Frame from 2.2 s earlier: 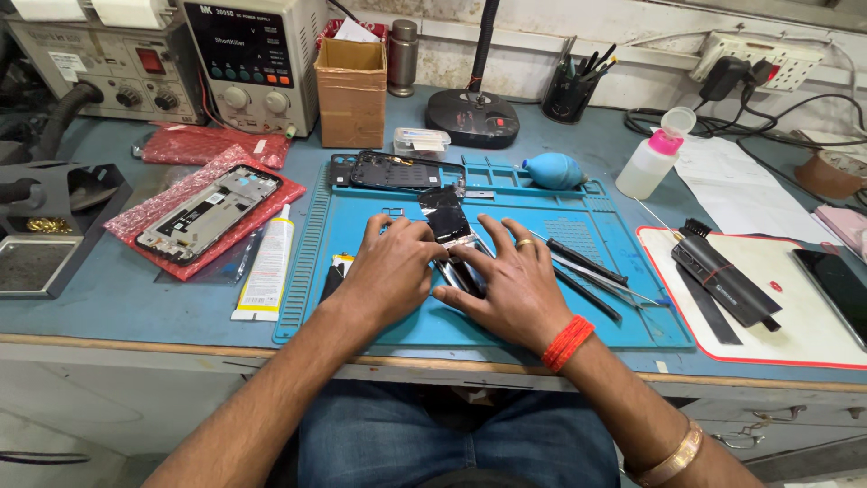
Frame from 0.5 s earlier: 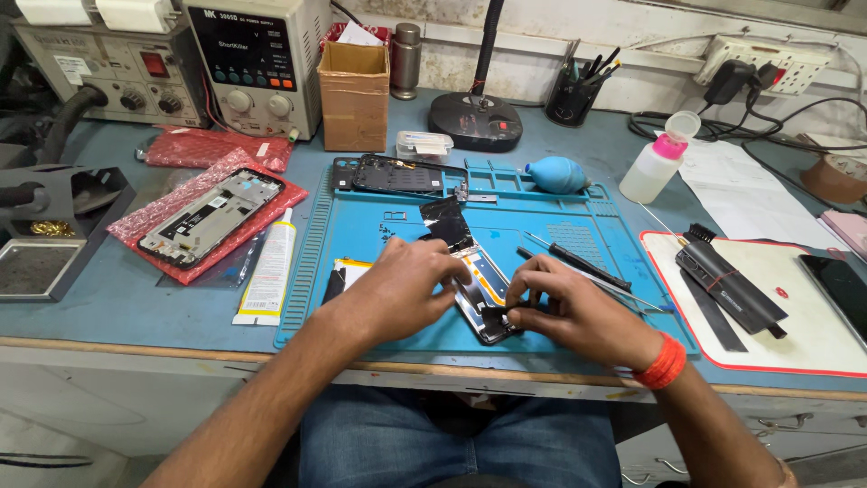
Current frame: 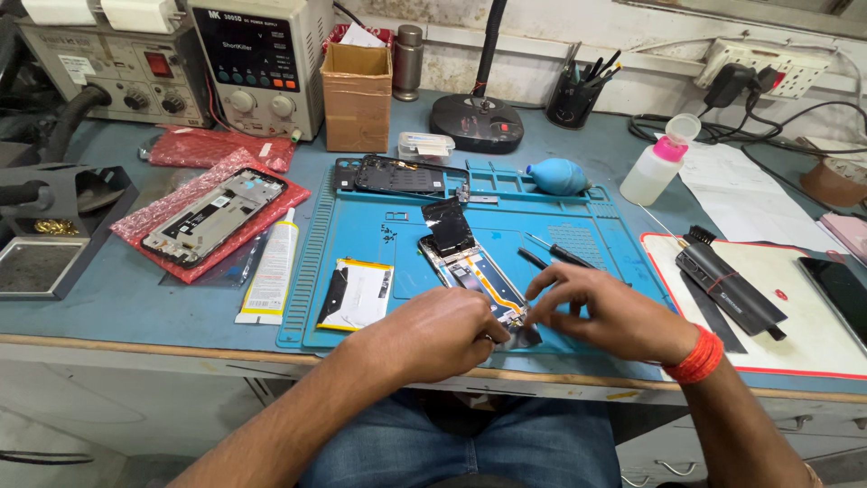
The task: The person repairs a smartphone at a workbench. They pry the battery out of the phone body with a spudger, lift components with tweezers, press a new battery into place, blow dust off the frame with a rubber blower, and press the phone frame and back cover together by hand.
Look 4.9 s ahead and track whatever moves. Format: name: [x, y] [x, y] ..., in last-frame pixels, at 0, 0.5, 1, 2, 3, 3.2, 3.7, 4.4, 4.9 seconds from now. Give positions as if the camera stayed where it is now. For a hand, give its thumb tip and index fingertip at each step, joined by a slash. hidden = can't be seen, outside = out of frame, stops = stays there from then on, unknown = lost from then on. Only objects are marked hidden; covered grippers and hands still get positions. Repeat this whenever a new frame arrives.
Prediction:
metal tweezers: hidden [577, 273] [576, 274] [577, 273] [532, 233] [528, 235] [532, 234] [534, 232] [550, 238]
left hand: [483, 347]/[504, 344] [455, 303]/[477, 302] [461, 329]/[481, 336] [458, 331]/[470, 333] [482, 338]/[432, 211] [485, 339]/[434, 212] [485, 338]/[434, 216] [484, 337]/[439, 218] [483, 337]/[447, 224]
right hand: [547, 329]/[524, 322] [536, 327]/[510, 308] [529, 337]/[499, 319] [593, 282]/[600, 275] [528, 231]/[526, 234] [521, 234]/[523, 237] [520, 235]/[526, 238] [530, 228]/[533, 235] [549, 232]/[552, 239]

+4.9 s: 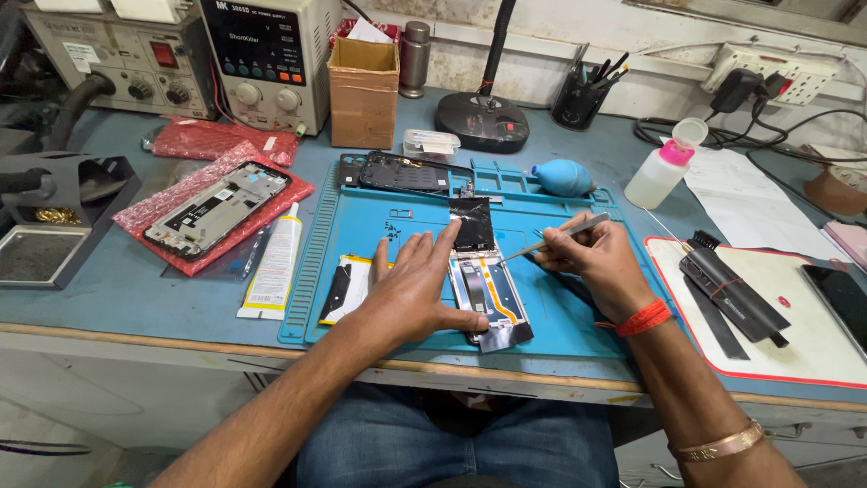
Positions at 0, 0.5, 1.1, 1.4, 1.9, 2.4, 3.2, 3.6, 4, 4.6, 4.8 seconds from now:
metal tweezers: [553, 240] [574, 229] [574, 250] [564, 244] [556, 247] [561, 245] [562, 246] [563, 244] [532, 241] [511, 238] [513, 238]
blue protective film: hidden hidden hidden hidden hidden hidden hidden [451, 259] [396, 236] [394, 245] [394, 220]
left hand: [483, 337]/[450, 223] [486, 336]/[455, 227] [500, 350]/[498, 260] [501, 289]/[488, 252] [491, 265]/[496, 254] [486, 258]/[485, 263] [488, 265]/[487, 263] [476, 253]/[471, 252] [405, 216]/[399, 216] [406, 204]/[405, 192] [425, 216]/[422, 201]
right hand: [552, 233]/[555, 241] [562, 230]/[565, 237] [566, 251]/[567, 248] [562, 239]/[563, 240] [552, 245]/[552, 247] [559, 242]/[559, 246] [558, 243]/[558, 246] [562, 240]/[562, 242] [535, 237]/[534, 240] [505, 234]/[506, 238] [509, 234]/[508, 240]

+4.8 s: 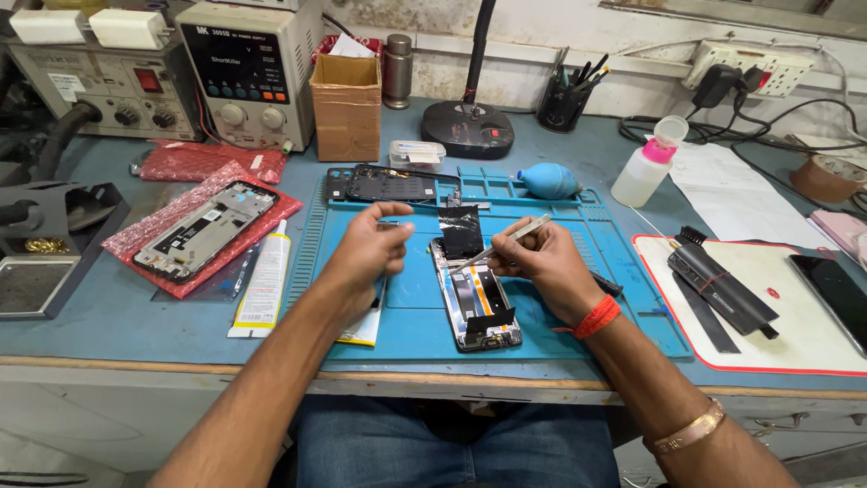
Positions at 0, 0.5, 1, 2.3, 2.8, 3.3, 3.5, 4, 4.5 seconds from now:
opened smartphone body: [473, 290] [478, 293] [479, 286] [459, 275] stops
metal tweezers: [504, 243] [538, 239] [561, 234] [526, 295] [526, 296] [524, 293] [525, 293] [542, 259] [545, 265]
blue protective film: [386, 230] hidden hidden [444, 258] [439, 245] [401, 183] [359, 189] [202, 252] [258, 265]
left hand: [416, 225]/[413, 210] [483, 290]/[476, 284] [483, 243]/[470, 252] [449, 230]/[441, 245] [448, 229]/[440, 240] [377, 155]/[378, 177] [339, 160]/[337, 181] [210, 202]/[213, 221] [271, 219]/[262, 201]
right hand: [500, 239]/[500, 245] [544, 228]/[543, 233] [572, 225]/[569, 230] [531, 284]/[511, 301] [525, 285]/[511, 306] [524, 280]/[508, 302] [527, 280]/[510, 295] [545, 251]/[527, 262] [550, 254]/[530, 266]

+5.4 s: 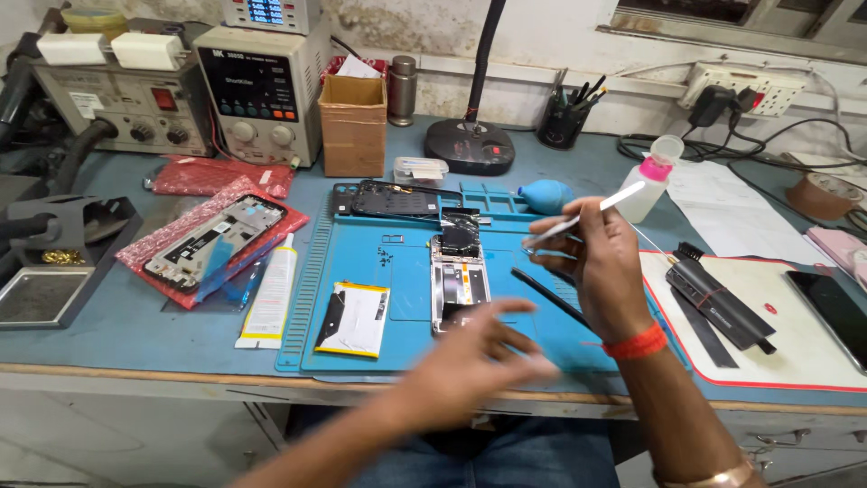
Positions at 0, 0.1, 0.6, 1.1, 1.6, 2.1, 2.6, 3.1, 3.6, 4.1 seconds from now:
opened smartphone body: [459, 281] [459, 281] [459, 281] [459, 281] [461, 284] [470, 296] [466, 298] [465, 297] [467, 299] [464, 291]
metal tweezers: [584, 216] [584, 200] [553, 205] [511, 277] [507, 305] [512, 317] [519, 309] [525, 304] [528, 302] [509, 283]
left hand: [538, 373]/[527, 314] [616, 428]/[565, 344] [621, 379]/[590, 342] [471, 314]/[455, 252] [447, 323]/[447, 307] [447, 344]/[445, 334] [456, 358]/[455, 337] [458, 357]/[454, 340] [448, 359]/[454, 348] [494, 396]/[499, 363]
right hand: [593, 203]/[568, 215] [599, 184]/[570, 194] [557, 193]/[530, 203] [497, 294]/[500, 294] [489, 338]/[492, 318] [493, 338]/[496, 316] [502, 323]/[505, 313] [506, 321]/[504, 311] [509, 322]/[506, 311] [481, 326]/[506, 266]

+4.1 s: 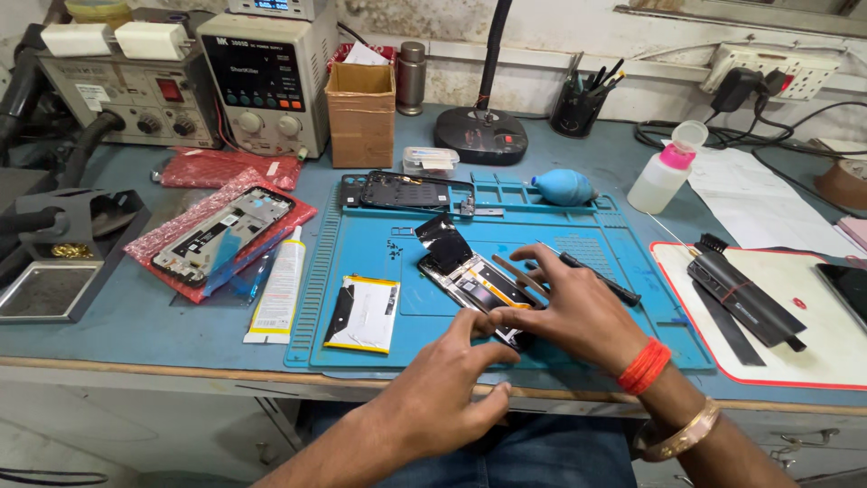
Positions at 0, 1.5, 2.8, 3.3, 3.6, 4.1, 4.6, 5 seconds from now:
opened smartphone body: [477, 286] [475, 319] [475, 319] [475, 319] [475, 319] [483, 314] [468, 324] [472, 325]
white phone battery with yellow edges: [363, 314] [359, 299] [534, 267] [550, 261] [544, 265] [524, 246] [502, 303] [515, 303]
metal tweezers: [522, 277] [561, 281] hidden hidden hidden hidden hidden hidden
left hand: [507, 393]/[512, 359] [371, 309]/[351, 219] [501, 221]/[511, 214] [506, 237]/[502, 186] [512, 248]/[508, 208] [452, 354]/[460, 277] [447, 353]/[454, 293] [450, 359]/[469, 328]
right hand: [493, 321]/[518, 259] [566, 295]/[560, 260] [589, 252]/[520, 245] [615, 237]/[510, 248] [601, 231]/[506, 251] [544, 257]/[521, 210] [516, 341]/[490, 286] [526, 339]/[507, 286]

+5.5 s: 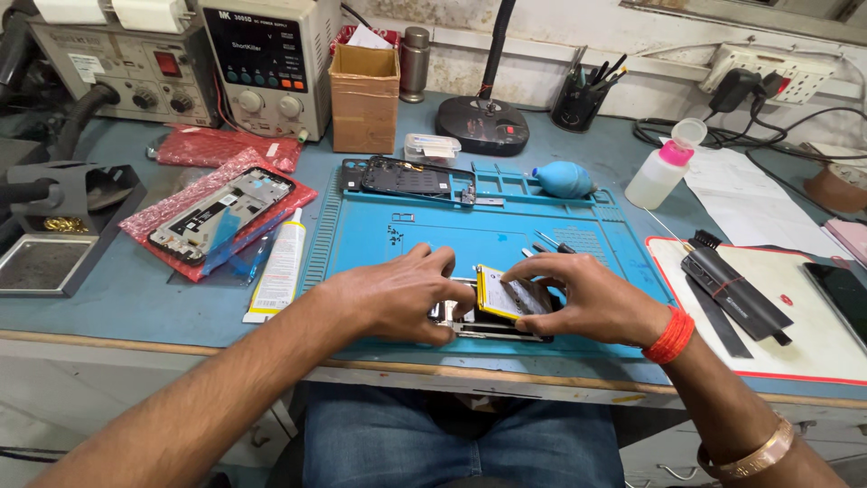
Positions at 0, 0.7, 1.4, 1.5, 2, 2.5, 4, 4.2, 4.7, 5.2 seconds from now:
white phone battery with yellow edges: [513, 296] [474, 238] [438, 275] [433, 275] [444, 267] [449, 268] [450, 264] [454, 266] [437, 231] [487, 219]
black spudger: hidden hidden [611, 291] [602, 227] [533, 281] [519, 284] [534, 282] [525, 283] [581, 229] hidden
left hand: [445, 342]/[464, 318] [502, 263]/[469, 194] [428, 303]/[459, 240] [435, 306]/[452, 244] [446, 298]/[454, 235] [441, 305]/[454, 239] [454, 311]/[455, 233] [458, 316]/[455, 234] [466, 261]/[439, 187] [542, 246]/[492, 156]
right hand: [521, 330]/[505, 280] [483, 279]/[480, 242] [589, 274]/[592, 275] [593, 246]/[591, 237] [514, 299]/[508, 290] [503, 304]/[496, 294] [518, 301]/[513, 291] [509, 302]/[501, 294] [591, 256]/[591, 237] [497, 304]/[503, 249]

